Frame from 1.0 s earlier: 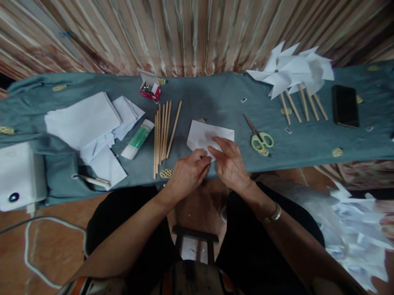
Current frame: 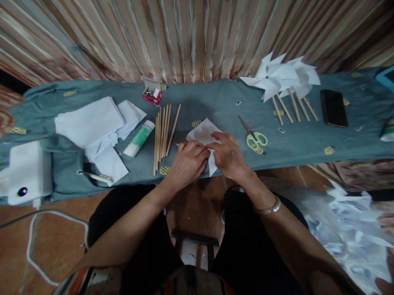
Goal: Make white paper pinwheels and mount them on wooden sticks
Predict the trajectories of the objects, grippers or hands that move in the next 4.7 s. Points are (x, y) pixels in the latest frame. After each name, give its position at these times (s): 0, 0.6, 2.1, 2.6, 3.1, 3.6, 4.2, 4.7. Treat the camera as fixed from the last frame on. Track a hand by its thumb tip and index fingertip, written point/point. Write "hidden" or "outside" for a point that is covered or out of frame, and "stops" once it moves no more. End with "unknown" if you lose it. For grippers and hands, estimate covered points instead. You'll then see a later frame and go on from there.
right hand: (216, 149)/(204, 148) (240, 142)/(233, 132) (225, 147)/(223, 147) (226, 146)/(220, 139) (217, 139)/(214, 137) (216, 137)/(217, 139) (213, 143)/(213, 144) (213, 145)/(212, 147)

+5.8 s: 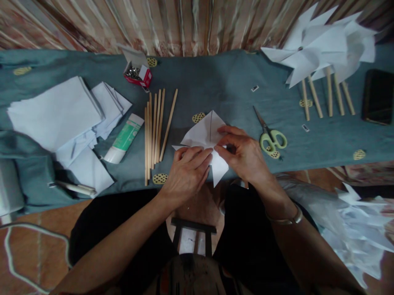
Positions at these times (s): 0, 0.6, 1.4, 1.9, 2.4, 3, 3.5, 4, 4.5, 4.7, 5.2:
right hand: (218, 147)/(216, 150) (217, 152)/(208, 152) (219, 163)/(207, 151) (221, 161)/(209, 150) (224, 129)/(224, 116) (221, 123)/(218, 122) (223, 141)/(214, 143) (221, 144)/(212, 146) stops

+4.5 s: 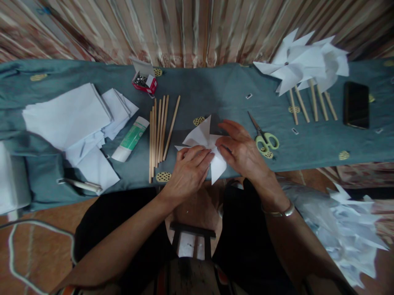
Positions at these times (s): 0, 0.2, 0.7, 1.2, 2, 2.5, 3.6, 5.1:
left hand: (209, 166)/(215, 155) (209, 167)/(216, 157) (209, 166)/(214, 158) (209, 167)/(216, 158) (209, 166)/(216, 158) (209, 166)/(215, 156) (178, 133)/(181, 128) (178, 134)/(190, 136)
right hand: (220, 145)/(213, 148) (221, 144)/(213, 148) (220, 144)/(212, 148) (220, 144)/(213, 148) (220, 144)/(212, 147) (219, 151)/(210, 152) (216, 161)/(205, 153) (219, 160)/(210, 152)

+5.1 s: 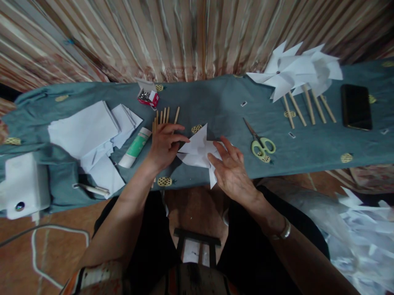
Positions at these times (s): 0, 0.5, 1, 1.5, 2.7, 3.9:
left hand: (178, 141)/(189, 143) (195, 145)/(197, 147) (192, 141)/(197, 139) (185, 146)/(194, 145) (189, 140)/(197, 140) (205, 151)/(204, 151)

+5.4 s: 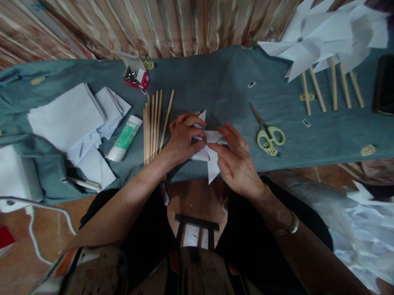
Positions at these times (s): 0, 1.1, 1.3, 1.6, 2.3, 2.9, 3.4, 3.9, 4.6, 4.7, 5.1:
white paper pinwheel: (206, 143) (204, 144) (204, 144) (204, 145) (205, 147) (206, 145) (208, 146) (205, 142) (206, 134) (212, 142) (208, 144)
left hand: (205, 142)/(205, 143) (204, 144)/(204, 147) (203, 143)/(204, 143) (186, 136)/(188, 127) (201, 147)/(200, 120) (202, 144)/(204, 115) (205, 145)/(209, 118) (205, 143)/(205, 119) (204, 138)/(197, 121) (210, 145)/(202, 126) (209, 146)/(202, 127)
right hand: (221, 156)/(204, 146) (216, 155)/(202, 150) (215, 156)/(203, 151) (214, 156)/(204, 152) (215, 160)/(202, 150) (216, 160)/(203, 149) (216, 159)/(205, 148) (216, 161)/(205, 145) (228, 139)/(225, 124) (217, 146)/(216, 130) (209, 148)/(213, 132)

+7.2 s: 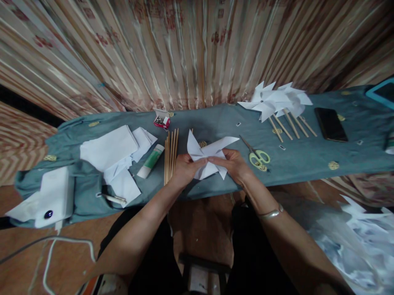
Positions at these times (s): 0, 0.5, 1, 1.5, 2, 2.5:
white paper pinwheel: (207, 158) (206, 160) (202, 162) (201, 165) (202, 165) (190, 159)
left hand: (210, 160)/(205, 160) (209, 161)/(205, 162) (201, 163)/(201, 160) (204, 167)/(200, 165) (204, 165)/(202, 164) (191, 162)/(189, 162)
right hand: (208, 159)/(208, 156) (207, 160)/(207, 157) (200, 163)/(201, 161) (201, 166)/(203, 165) (200, 167)/(203, 167) (209, 149)/(206, 156)

